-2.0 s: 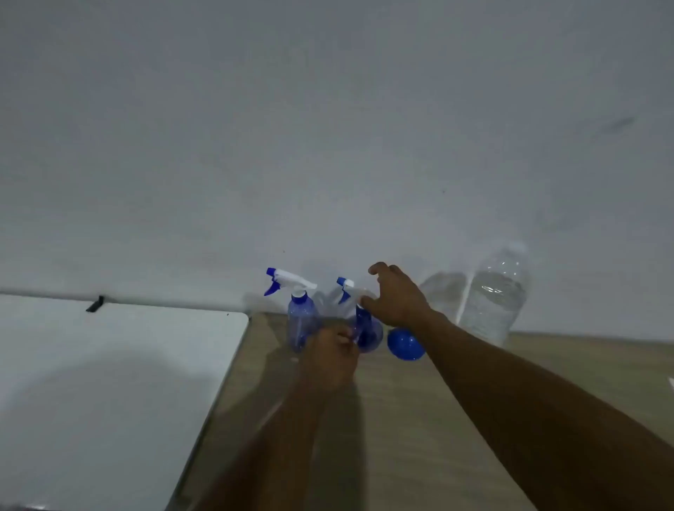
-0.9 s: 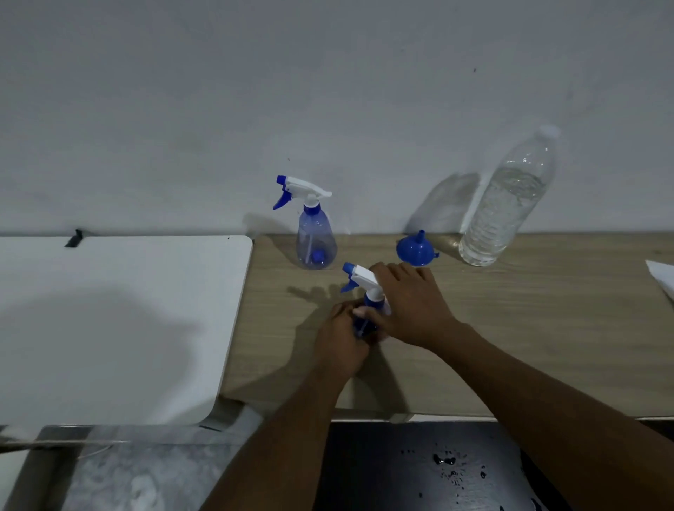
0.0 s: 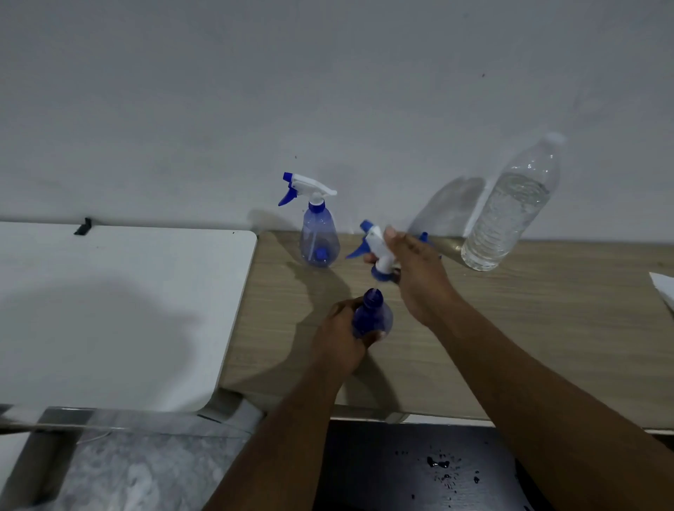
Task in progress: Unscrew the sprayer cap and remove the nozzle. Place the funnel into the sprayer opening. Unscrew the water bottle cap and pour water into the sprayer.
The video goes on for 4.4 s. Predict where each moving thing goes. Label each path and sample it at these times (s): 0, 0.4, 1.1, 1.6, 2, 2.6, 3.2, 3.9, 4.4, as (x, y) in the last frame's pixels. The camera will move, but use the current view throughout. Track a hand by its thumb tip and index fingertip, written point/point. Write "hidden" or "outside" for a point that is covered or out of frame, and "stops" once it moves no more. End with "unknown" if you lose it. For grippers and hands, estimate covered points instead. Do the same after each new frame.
white and blue trigger nozzle: (375, 245) (477, 211) (444, 312) stops
blue plastic funnel: (423, 238) (423, 238) (411, 251) (388, 238) (380, 265) (382, 281) stops
large clear water bottle: (511, 208) (511, 208) (511, 208) (511, 208) (511, 208) (511, 208) (511, 208) (552, 191) (562, 275)
white bottle cap: (555, 140) (555, 140) (555, 140) (555, 140) (555, 140) (555, 140) (555, 140) (647, 113) (669, 210)
left hand: (384, 331)/(366, 300) (387, 333)/(369, 306) (391, 330)/(369, 304) (391, 331)/(370, 305) (390, 330)/(369, 305) (374, 335)/(363, 305) (394, 358)/(378, 352) (609, 234)/(538, 183) (618, 309)/(554, 262)
right hand: (386, 231)/(373, 240) (481, 190)/(475, 207) (413, 263)/(418, 242) (381, 229)/(388, 219) (372, 279)/(393, 255) (370, 311)/(397, 268) (529, 212)/(554, 195) (627, 111)/(632, 111) (631, 212)/(642, 207)

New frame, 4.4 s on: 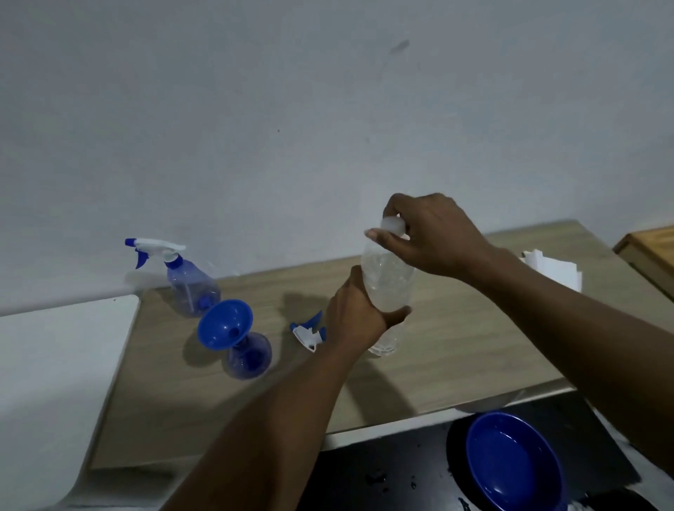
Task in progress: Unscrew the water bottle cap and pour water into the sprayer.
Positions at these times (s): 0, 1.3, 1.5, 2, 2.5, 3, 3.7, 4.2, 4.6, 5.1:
large clear water bottle: (386, 282) (378, 295) (379, 295) (380, 296) (378, 294) (331, 314) (337, 334) (337, 331) stops
white bottle cap: (393, 224) (389, 216) (439, 262) (420, 340) stops
left hand: (414, 305)/(369, 274) (399, 324)/(365, 286) (399, 330)/(365, 291) (386, 358)/(356, 308) (282, 398)/(272, 380) (265, 374)/(239, 346) (258, 367)/(248, 349) stops
right hand: (367, 231)/(389, 222) (386, 226)/(371, 215) (425, 274)/(425, 254) (403, 329)/(410, 282) (352, 306)/(380, 276) (304, 334)/(315, 278) (310, 354)/(309, 295) (312, 350)/(306, 293) stops

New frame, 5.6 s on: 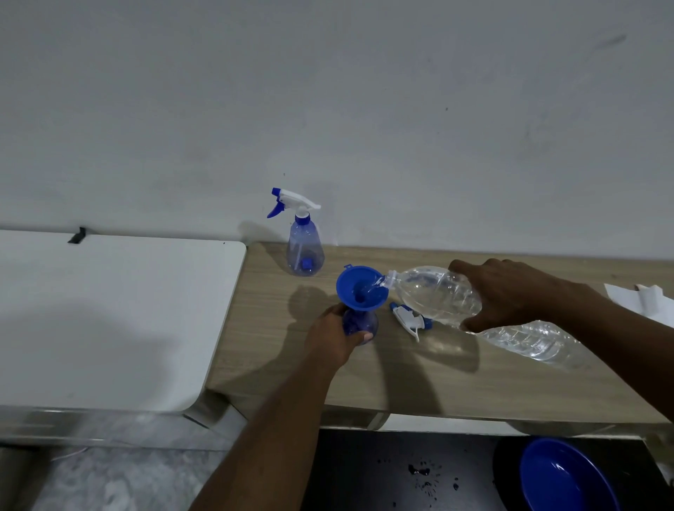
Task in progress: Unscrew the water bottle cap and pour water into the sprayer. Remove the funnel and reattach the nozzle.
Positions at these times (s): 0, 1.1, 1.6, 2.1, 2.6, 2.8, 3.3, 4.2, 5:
round dark blue spray bottle: (360, 323) (366, 324) (367, 325) (367, 324) (364, 325) (362, 323) (350, 328) (363, 326) (367, 338)
white and blue trigger nozzle: (410, 320) (410, 320) (410, 320) (410, 320) (410, 320) (410, 320) (410, 320) (410, 320) (408, 232)
blue plastic funnel: (362, 288) (362, 288) (362, 288) (362, 288) (365, 271) (378, 270) (376, 270) (375, 291) (375, 291)
large clear water bottle: (481, 313) (522, 229) (490, 247) stops
left hand: (373, 336)/(360, 312) (379, 337)/(366, 315) (384, 335)/(368, 314) (378, 337)/(366, 317) (368, 333)/(365, 326) (373, 336)/(359, 311) (361, 342)/(344, 313) (373, 339)/(359, 314) (380, 354)/(364, 325)
right hand: (457, 324)/(448, 270) (497, 231)/(541, 216) (469, 247)/(511, 234) (455, 259)/(502, 229) (360, 296)/(352, 243) (369, 287)/(366, 247) (359, 280)/(388, 267) (448, 345)/(441, 314) (406, 240)/(403, 239)

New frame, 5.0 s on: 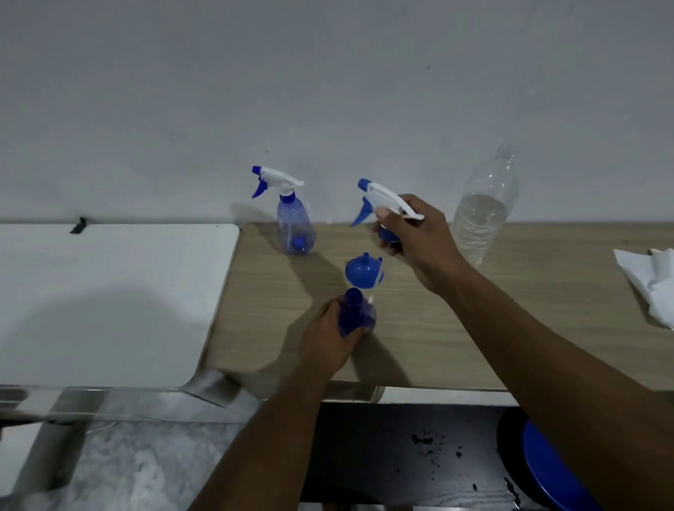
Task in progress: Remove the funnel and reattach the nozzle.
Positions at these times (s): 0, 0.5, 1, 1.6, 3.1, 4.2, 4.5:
round dark blue spray bottle: (356, 314) (357, 315) (354, 320) (351, 323) (476, 370) (374, 328) (354, 249)
white and blue trigger nozzle: (385, 203) (350, 270) (340, 278) (342, 277) (412, 302) (350, 254) (368, 175)
left hand: (368, 329)/(352, 301) (363, 330)/(350, 301) (360, 329)/(347, 304) (356, 331)/(346, 308) (259, 304)/(254, 287) (254, 298)/(248, 277) (267, 271)/(260, 250)
right hand: (382, 212)/(380, 211) (347, 284)/(349, 269) (341, 298)/(345, 271) (339, 301)/(343, 272) (394, 315)/(400, 328) (334, 273)/(340, 264) (342, 189)/(363, 178)

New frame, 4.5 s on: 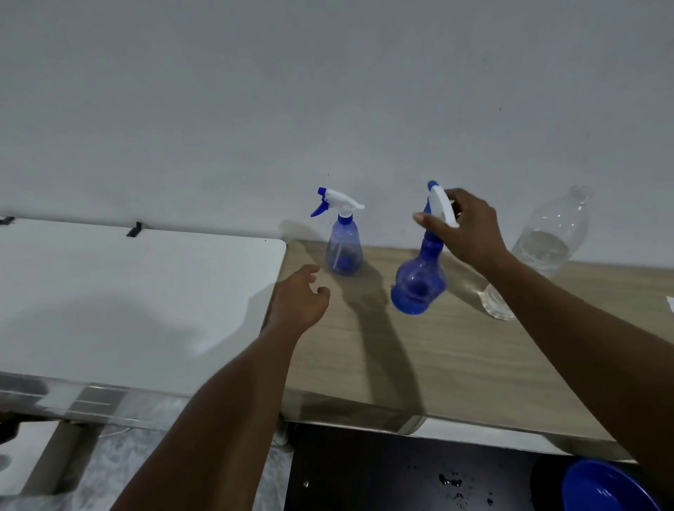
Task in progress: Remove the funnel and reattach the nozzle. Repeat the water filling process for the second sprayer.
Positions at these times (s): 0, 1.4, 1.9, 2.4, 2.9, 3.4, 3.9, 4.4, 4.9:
round dark blue spray bottle: (421, 274) (419, 251) stops
white and blue trigger nozzle: (440, 204) (423, 213) stops
tapered translucent blue spray bottle: (344, 248) (365, 295) (379, 319) (381, 325) (383, 329) stops
white and dark blue trigger nozzle: (339, 200) (353, 251) (370, 276) (368, 287) (377, 283) stops
left hand: (326, 288)/(319, 267) (369, 296)/(365, 279) (388, 320)/(375, 300) (392, 330)/(377, 310) (397, 332)/(385, 318) (404, 327)/(381, 307) (397, 327)/(384, 318) (401, 331)/(379, 309) (397, 331)/(384, 320)
right hand: (415, 215)/(434, 207) (354, 263)/(364, 247) (372, 304)/(378, 276) (379, 301)/(367, 275) (383, 304)/(378, 283) (391, 269)/(383, 276) (383, 307)/(376, 281) (383, 275)/(377, 280) (372, 301)/(379, 287)

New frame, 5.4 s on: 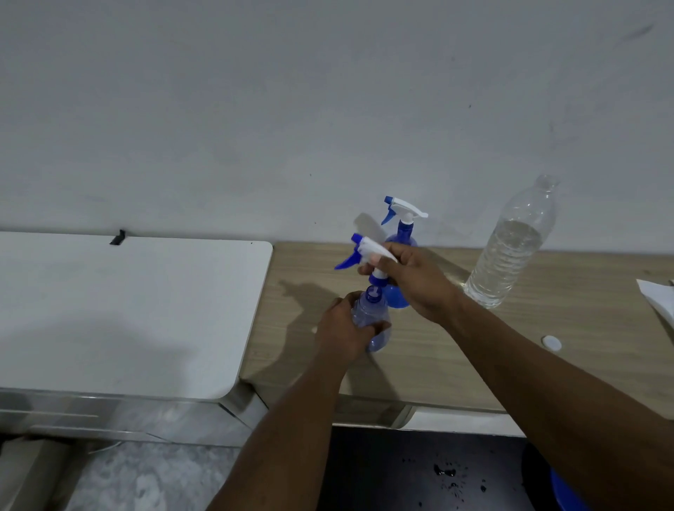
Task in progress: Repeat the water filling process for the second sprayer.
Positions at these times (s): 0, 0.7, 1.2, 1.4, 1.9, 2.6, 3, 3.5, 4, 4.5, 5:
tapered translucent blue spray bottle: (372, 320) (373, 317) (372, 316) (372, 317) (374, 318) (382, 323) (388, 322) stops
white and dark blue trigger nozzle: (370, 252) (418, 286) (419, 330) stops
blue plastic funnel: (397, 296) (397, 296) (394, 291) (388, 289) (387, 246) (389, 279) (395, 277) stops
large clear water bottle: (511, 244) (511, 244) (511, 244) (511, 244) (511, 244) (511, 244) (511, 244) (505, 242) (487, 277) (503, 297) (509, 299)
left hand: (384, 326)/(369, 306) (395, 325)/(369, 297) (392, 326)/(368, 298) (389, 325)/(366, 297) (393, 325)/(367, 295) (387, 325)/(376, 308) (406, 324)/(386, 303) (406, 326)/(388, 307) (403, 325)/(385, 302) stops
right hand: (375, 257)/(366, 256) (411, 287)/(418, 286) (402, 282)/(416, 276) (387, 301)/(390, 276) (379, 237)/(390, 227) (383, 318)/(402, 265) (491, 254)/(545, 257) (485, 235)/(514, 229) (466, 289)/(472, 245) (483, 309)/(476, 252) (490, 311)/(473, 256)

